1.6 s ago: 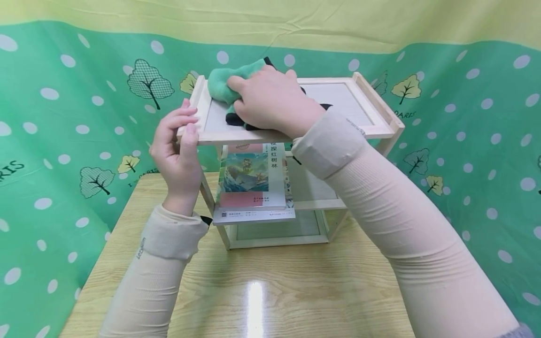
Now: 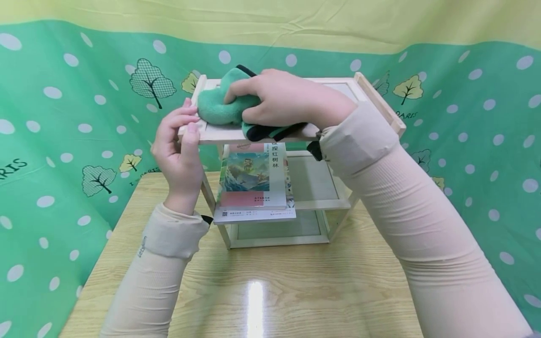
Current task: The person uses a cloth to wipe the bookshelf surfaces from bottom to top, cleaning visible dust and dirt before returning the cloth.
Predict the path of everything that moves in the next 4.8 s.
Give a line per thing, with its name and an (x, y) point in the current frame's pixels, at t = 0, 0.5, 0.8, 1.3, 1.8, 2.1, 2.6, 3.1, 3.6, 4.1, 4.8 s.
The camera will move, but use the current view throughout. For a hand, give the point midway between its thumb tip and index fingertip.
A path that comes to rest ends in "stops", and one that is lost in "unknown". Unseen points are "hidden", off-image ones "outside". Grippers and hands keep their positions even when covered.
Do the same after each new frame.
green cloth with black trim: (240, 100) (237, 98) (233, 94) (234, 91) (235, 87) (236, 86) (237, 86) (235, 89) (234, 94) (238, 99) (239, 104)
right hand: (232, 107) (229, 107) (229, 106) (221, 98) (219, 89) (218, 86) (219, 88) (222, 97) (230, 105) (238, 112) (238, 114)

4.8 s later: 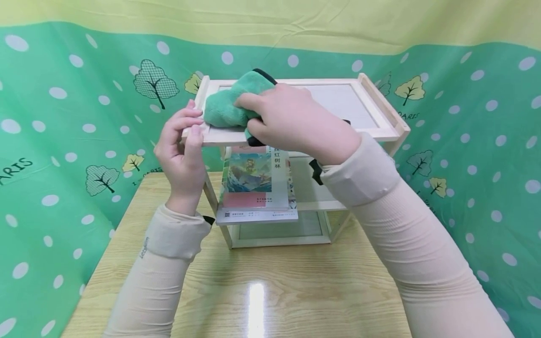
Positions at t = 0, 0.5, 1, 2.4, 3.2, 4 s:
green cloth with black trim: (243, 103) (254, 105) (262, 106) (283, 106) (296, 105) (312, 104)
right hand: (242, 113) (251, 113) (260, 113) (285, 112) (300, 112) (315, 106)

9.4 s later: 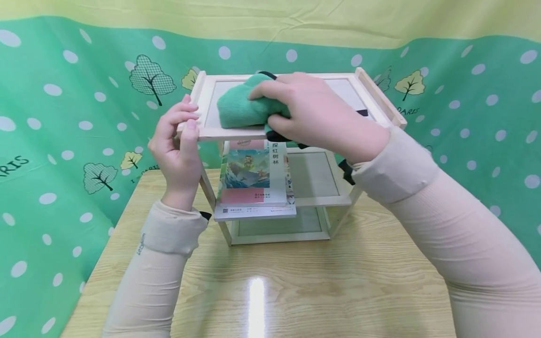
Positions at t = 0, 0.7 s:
green cloth with black trim: (255, 104) (287, 104)
right hand: (260, 105) (294, 104)

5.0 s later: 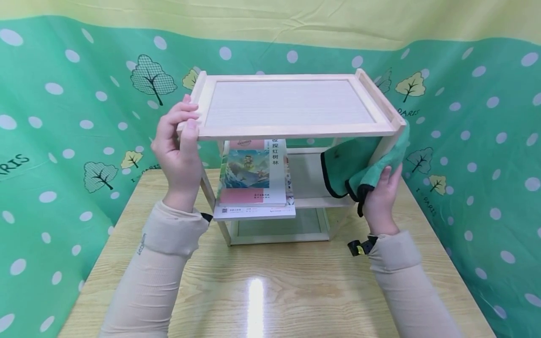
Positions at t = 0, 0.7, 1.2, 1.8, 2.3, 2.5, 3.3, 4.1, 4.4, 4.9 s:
green cloth with black trim: (366, 165) (359, 174) (366, 171) (377, 158) (387, 146) (387, 144) (379, 152) (361, 176) (363, 180) (370, 186)
right hand: (392, 154) (383, 167) (376, 167) (386, 152) (399, 135) (400, 133) (388, 141) (370, 169) (369, 177) (375, 188)

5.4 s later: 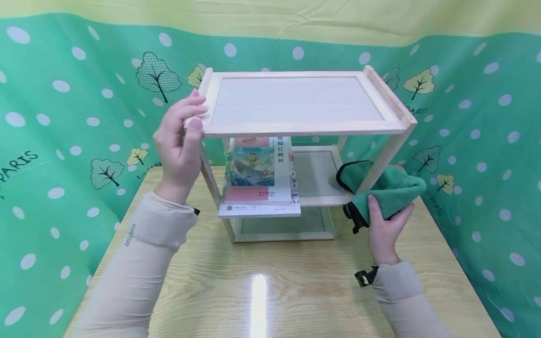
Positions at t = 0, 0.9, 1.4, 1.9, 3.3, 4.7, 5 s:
green cloth with black trim: (380, 190) (370, 202) (363, 205) (359, 208) (349, 219) (345, 225) (342, 224)
right hand: (386, 193) (372, 205) (361, 203) (355, 207) (346, 212) (344, 223) (345, 223)

